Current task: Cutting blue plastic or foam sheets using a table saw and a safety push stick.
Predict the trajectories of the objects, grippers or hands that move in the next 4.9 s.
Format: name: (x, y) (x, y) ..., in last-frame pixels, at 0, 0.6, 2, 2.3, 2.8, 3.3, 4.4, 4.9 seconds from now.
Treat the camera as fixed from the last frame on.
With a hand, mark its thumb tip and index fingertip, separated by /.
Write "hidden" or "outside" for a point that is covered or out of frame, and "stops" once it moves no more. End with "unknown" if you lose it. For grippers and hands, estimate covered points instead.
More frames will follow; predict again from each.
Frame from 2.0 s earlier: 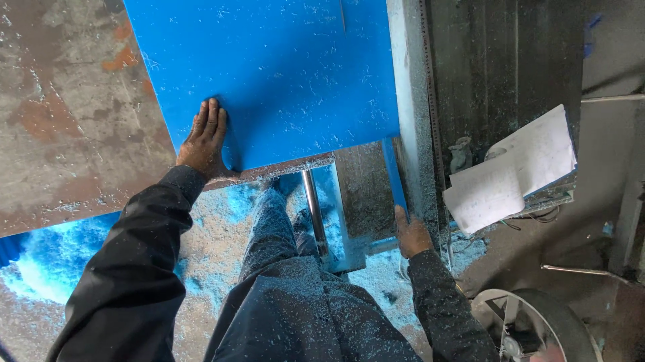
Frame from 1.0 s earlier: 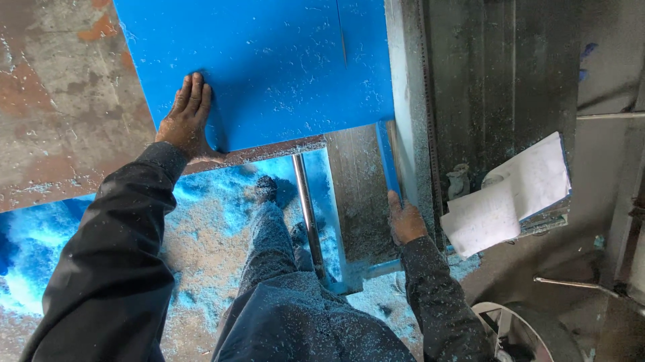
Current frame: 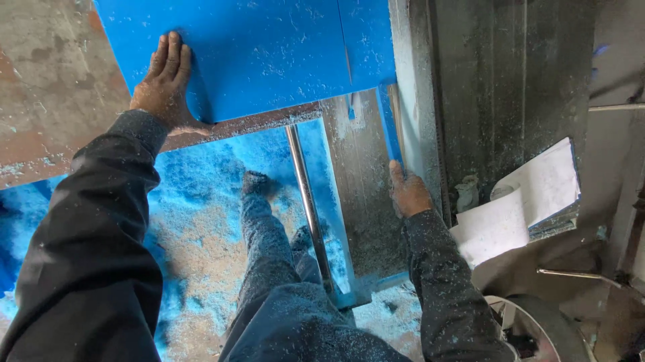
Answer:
blue plastic sheet: (252, 50) (239, 53) (272, 76) (265, 70) (263, 113) (274, 208) (275, 272) (320, 256)
blue push stick: (390, 129) (400, 76) (298, 176) (281, 165) (283, 207) (301, 276) (325, 335) (351, 324)
rusty metal sliding saw table: (55, 90) (37, 102) (54, 60) (54, 60) (14, 145) (47, 273) outside outside
left hand: (210, 123)/(185, 47) (227, 160)/(203, 80) outside outside (240, 21)/outside (254, 120)/(214, 86) (194, 262)/(166, 262) (252, 252)/(219, 240)
right hand: (395, 161)/(396, 181) (409, 125)/(398, 151) (298, 213)/(306, 207) (289, 207)/(298, 190) (289, 248)/(302, 233) (312, 311)/(325, 296) outside/(349, 355) (365, 358)/(375, 337)

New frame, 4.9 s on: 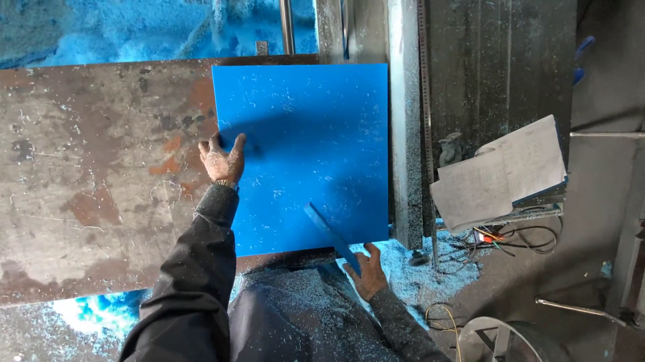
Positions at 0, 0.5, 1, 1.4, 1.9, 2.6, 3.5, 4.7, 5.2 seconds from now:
blue plastic sheet: (304, 158) (307, 153) (302, 162) (302, 161) (303, 150) (299, 147) (303, 144) (298, 146) (298, 145)
blue push stick: (334, 237) (342, 224) (362, 238) (379, 265) (391, 274) (390, 275) (390, 262) stops
left hand: (244, 137)/(217, 132) (248, 134)/(220, 130) (238, 165)/(228, 158) (254, 203)/(233, 170) (263, 255)/(259, 206) (251, 223)/(260, 200) (261, 211)/(258, 188) (287, 245)/(294, 226) (267, 244)/(261, 195)
right hand: (345, 266)/(356, 252) (352, 256)/(363, 244) (364, 268)/(369, 269) (387, 296)/(383, 304) (399, 310)/(393, 325) (398, 310)/(395, 323) (398, 296)/(394, 313) stops

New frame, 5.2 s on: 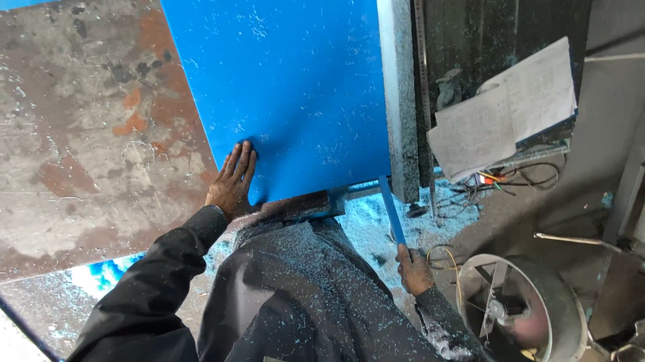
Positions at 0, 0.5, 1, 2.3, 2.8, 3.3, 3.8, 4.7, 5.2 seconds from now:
blue plastic sheet: (287, 90) (289, 83) (290, 84) (285, 78) (280, 69) (277, 62) (272, 50) (268, 40) (267, 38)
blue push stick: (392, 213) (392, 212) (389, 211) (386, 204) (386, 199) (384, 190) (381, 183) (380, 177) (377, 174)
rusty metal sliding saw table: (106, 131) (87, 125) (80, 130) (74, 125) (72, 121) (70, 113) (65, 101) (69, 91) (69, 84)
left hand: (265, 203)/(251, 151) (259, 187)/(253, 146) (262, 189)/(253, 143) (260, 184)/(250, 136) (261, 189)/(248, 133) (256, 187)/(245, 125) (252, 179)/(241, 116) (276, 162)/(247, 119) (272, 157)/(245, 115)
right hand: (402, 247)/(399, 262) (399, 243)/(396, 260) (395, 240)/(393, 258) (391, 231)/(390, 250) (389, 227)/(390, 247) (388, 219)/(388, 240) (384, 213)/(386, 235) (381, 206)/(381, 225) (380, 203)/(380, 225)

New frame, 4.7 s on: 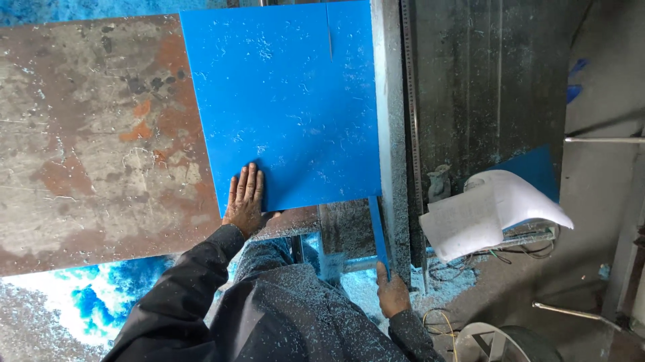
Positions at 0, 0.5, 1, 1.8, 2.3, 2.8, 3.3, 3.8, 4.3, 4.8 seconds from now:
blue plastic sheet: (286, 106) (285, 103) (281, 93) (280, 65) (279, 50) (285, 39) (281, 36) (257, 37) (250, 43) (242, 68)
blue push stick: (379, 235) (377, 232) (376, 214) (374, 184) (371, 166) (373, 146) (370, 131) (368, 108) (382, 55) (388, 151)
rusty metal sliding saw table: (103, 141) (103, 134) (104, 125) (109, 99) (111, 85) (118, 73) (116, 69) (114, 73) (109, 80) (91, 99)
left hand: (281, 213)/(258, 172) (277, 208)/(257, 168) (275, 195)/(253, 153) (274, 165)/(249, 120) (271, 147)/(246, 101) (273, 126)/(248, 80) (268, 114)/(241, 63) (267, 104)/(240, 51) (263, 113)/(237, 65) (265, 146)/(238, 103)
right hand: (378, 265)/(378, 283) (378, 261)/(376, 283) (376, 246)/(377, 266) (375, 212)/(380, 229) (371, 194)/(377, 209) (374, 174)/(381, 186) (371, 161)/(375, 180) (370, 139)/(370, 164) (386, 95)/(384, 124) (393, 184)/(387, 202)

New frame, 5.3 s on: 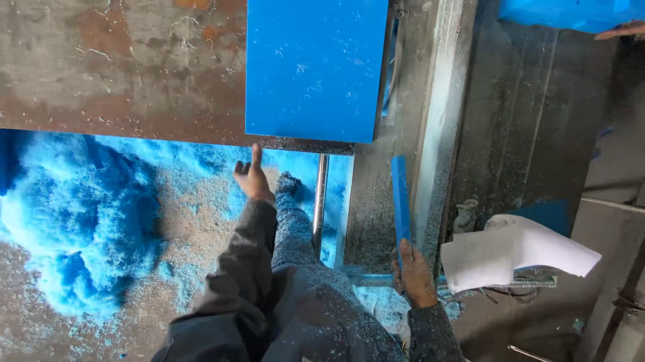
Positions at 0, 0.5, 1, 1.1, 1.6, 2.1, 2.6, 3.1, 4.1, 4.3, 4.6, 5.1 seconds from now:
blue plastic sheet: (314, 65) (314, 65) (314, 65) (314, 65) (305, 173) (338, 180) (365, 179) (373, 183) (377, 186) (381, 184) (382, 178) (382, 172)
blue push stick: (401, 205) (392, 218) (372, 223) (367, 220) (333, 224) (348, 239) (356, 246) (352, 256) (391, 301) stops
rusty metal sliding saw table: (131, 62) (131, 68) (122, 104) (120, 110) (154, 152) (154, 152) (154, 152) (154, 152) (154, 152) (154, 152) (179, 154) (176, 147)
left hand: (256, 149)/(236, 152) (215, 135)/(234, 125) (223, 203)/(255, 190) (225, 214)/(252, 210) (247, 191)/(228, 177) (292, 193)/(264, 172) (316, 193)/(291, 169) (316, 197)/(296, 171) (323, 265)/(325, 222) (323, 264)/(326, 221) stops
right hand: (404, 241)/(395, 256) (400, 257)/(391, 272) (366, 265)/(386, 254) (357, 261)/(370, 261) (338, 262)/(364, 238) (368, 276)/(379, 264) (368, 278)/(385, 270) (358, 288)/(373, 281) (397, 338)/(390, 355) (396, 338)/(390, 356) (396, 338)/(391, 356) (395, 334)/(388, 350)

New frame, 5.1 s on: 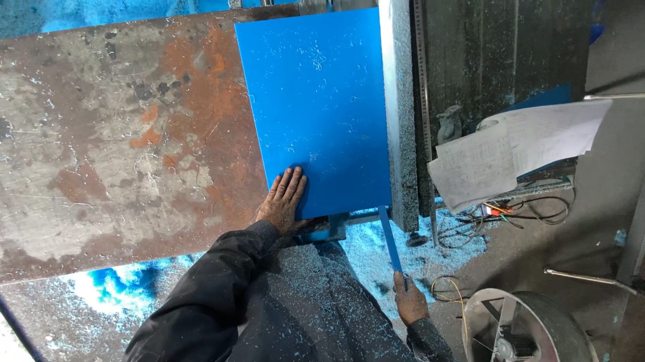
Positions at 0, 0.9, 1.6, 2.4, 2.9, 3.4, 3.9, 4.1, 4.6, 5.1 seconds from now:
blue plastic sheet: (321, 114) (319, 112) (317, 108) (315, 95) (310, 83) (307, 73) (302, 65) (299, 60) (299, 43) (296, 28)
blue push stick: (390, 243) (388, 240) (389, 234) (388, 223) (386, 209) (382, 198) (377, 181) (374, 175) (373, 153) (372, 134)
rusty metal sliding saw table: (129, 143) (124, 140) (122, 140) (123, 130) (118, 119) (112, 109) (111, 100) (112, 95) (111, 77) (108, 64)
left hand: (311, 223)/(304, 177) (310, 220)/(304, 174) (310, 215)/(302, 169) (307, 206)/(299, 157) (306, 187)/(295, 144) (303, 180)/(291, 131) (297, 163)/(282, 112) (295, 155)/(279, 103) (291, 135)/(275, 77) (290, 118)/(273, 59)
right hand: (397, 274)/(397, 290) (393, 272)/(400, 280) (392, 264)/(394, 279) (390, 253)/(399, 261) (388, 240)/(395, 249) (384, 227)/(390, 238) (378, 210)/(387, 226) (376, 203)/(388, 215) (373, 180)/(379, 199) (373, 162)/(385, 178)

